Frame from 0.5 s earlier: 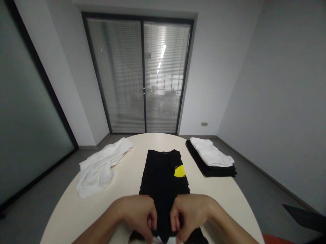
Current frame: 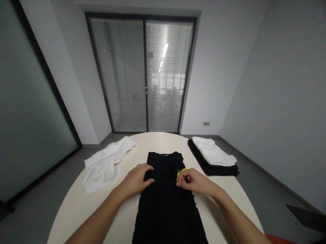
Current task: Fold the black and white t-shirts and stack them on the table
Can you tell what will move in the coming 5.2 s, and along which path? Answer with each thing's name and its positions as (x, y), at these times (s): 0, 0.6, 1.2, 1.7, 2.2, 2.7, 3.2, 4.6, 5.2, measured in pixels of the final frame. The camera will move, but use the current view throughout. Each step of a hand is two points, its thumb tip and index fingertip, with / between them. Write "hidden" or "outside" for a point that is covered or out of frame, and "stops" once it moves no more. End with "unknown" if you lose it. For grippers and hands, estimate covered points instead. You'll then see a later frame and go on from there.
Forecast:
black t-shirt with white and yellow print: (167, 195) (167, 196) (167, 198) (168, 196) (167, 196) (168, 204) (168, 205) (168, 202) (167, 202)
left hand: (152, 180)/(155, 171) (151, 185)/(151, 181) (148, 169)/(150, 160) (150, 169)/(150, 158) (147, 174)/(145, 167) (148, 193)/(144, 187) (149, 166)/(151, 162) (148, 164)/(146, 162) (148, 169)/(150, 162)
right hand: (177, 186)/(180, 188) (183, 191)/(184, 186) (180, 167)/(178, 163) (182, 167)/(181, 158) (183, 173)/(189, 177) (186, 185)/(199, 193) (184, 163)/(184, 167) (186, 163)/(186, 162) (183, 167)/(181, 165)

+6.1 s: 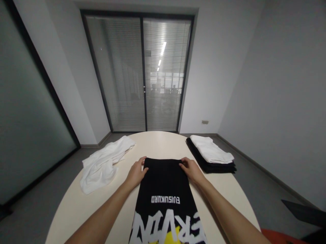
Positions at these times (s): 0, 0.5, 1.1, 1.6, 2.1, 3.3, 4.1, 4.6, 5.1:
black t-shirt with white and yellow print: (166, 200) (166, 200) (166, 198) (167, 191) (168, 186) (168, 196) stops
left hand: (146, 168)/(147, 157) (152, 169)/(155, 158) (148, 172)/(147, 163) (146, 163)/(149, 157) (181, 234)/(194, 218) (151, 169)/(150, 161) (148, 165)/(146, 154) (154, 163)/(148, 149) (150, 160)/(146, 154)
right hand: (180, 164)/(180, 163) (177, 167)/(174, 159) (179, 169)/(183, 164) (182, 160)/(182, 157) (180, 165)/(178, 161) (177, 166)/(179, 159) (181, 161)/(181, 151) (175, 163)/(177, 155) (185, 162)/(181, 153)

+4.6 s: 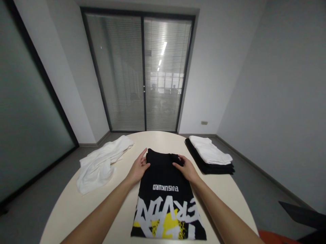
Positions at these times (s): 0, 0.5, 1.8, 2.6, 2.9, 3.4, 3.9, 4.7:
black t-shirt with white and yellow print: (166, 195) (166, 195) (169, 191) (170, 190) (169, 190) (168, 190) (169, 190) (167, 182)
left hand: (152, 163)/(146, 149) (148, 160)/(145, 154) (145, 212)/(152, 205) (152, 190)/(153, 190) (138, 179)/(146, 169) (143, 173)/(147, 171) (142, 172)/(147, 170) (142, 166)/(146, 162)
right hand: (174, 163)/(176, 156) (183, 163)/(179, 153) (196, 202)/(191, 192) (186, 180)/(188, 184) (192, 178)/(184, 171) (186, 171)/(182, 171) (185, 172)/(181, 171) (186, 165)/(180, 161)

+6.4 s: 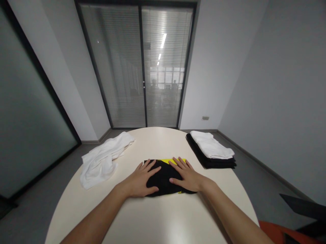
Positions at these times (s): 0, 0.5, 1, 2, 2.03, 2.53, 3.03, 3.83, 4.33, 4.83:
black t-shirt with white and yellow print: (166, 177) (164, 178) (166, 179) (176, 181) (176, 180) (178, 178) (190, 158) (210, 138) (210, 140) (211, 143)
left hand: (156, 191)/(162, 168) (151, 168)/(154, 161) (148, 183)/(146, 178) (171, 201)/(174, 175) (170, 199)/(173, 173) (164, 182)/(162, 163) unknown
right hand: (170, 181)/(170, 163) (177, 200)/(166, 176) (189, 173)/(181, 170) (178, 163)/(186, 170) (178, 164)/(186, 170) (182, 161)/(184, 162) (190, 142)/(191, 142) (213, 129)/(214, 132) unknown

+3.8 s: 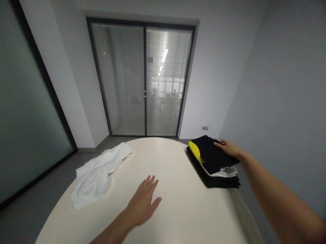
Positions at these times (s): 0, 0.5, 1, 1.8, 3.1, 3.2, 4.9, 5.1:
black t-shirt with white and yellow print: (211, 154) (212, 157) (213, 162) stops
crumpled white t-shirt: (98, 174) (98, 174) (97, 170) (146, 180) (160, 183) (156, 183) (143, 175) (148, 176)
left hand: (160, 198)/(158, 181) (160, 198)/(158, 182) (116, 169)/(115, 163) (155, 195)/(161, 187) (158, 195)/(155, 168) (158, 194)/(158, 176) unknown

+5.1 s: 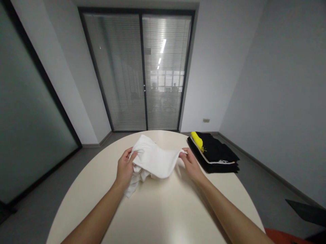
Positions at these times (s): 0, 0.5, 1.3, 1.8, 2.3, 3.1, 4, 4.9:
crumpled white t-shirt: (151, 162) (165, 183) (169, 192) (170, 189) (168, 182) (171, 192) (174, 200) (173, 175)
left hand: (137, 151)/(136, 148) (155, 172)/(155, 177) (152, 164)/(152, 162) (157, 169)/(153, 161) (133, 153)/(131, 150) (137, 156)/(135, 155) (172, 201)/(176, 182) (138, 161)/(142, 157)
right hand: (181, 153)/(180, 154) (192, 149)/(187, 150) (174, 169)/(171, 159) (182, 156)/(179, 154) (188, 149)/(190, 147) (185, 152)/(181, 154) (167, 178)/(161, 175) (200, 142)/(200, 140)

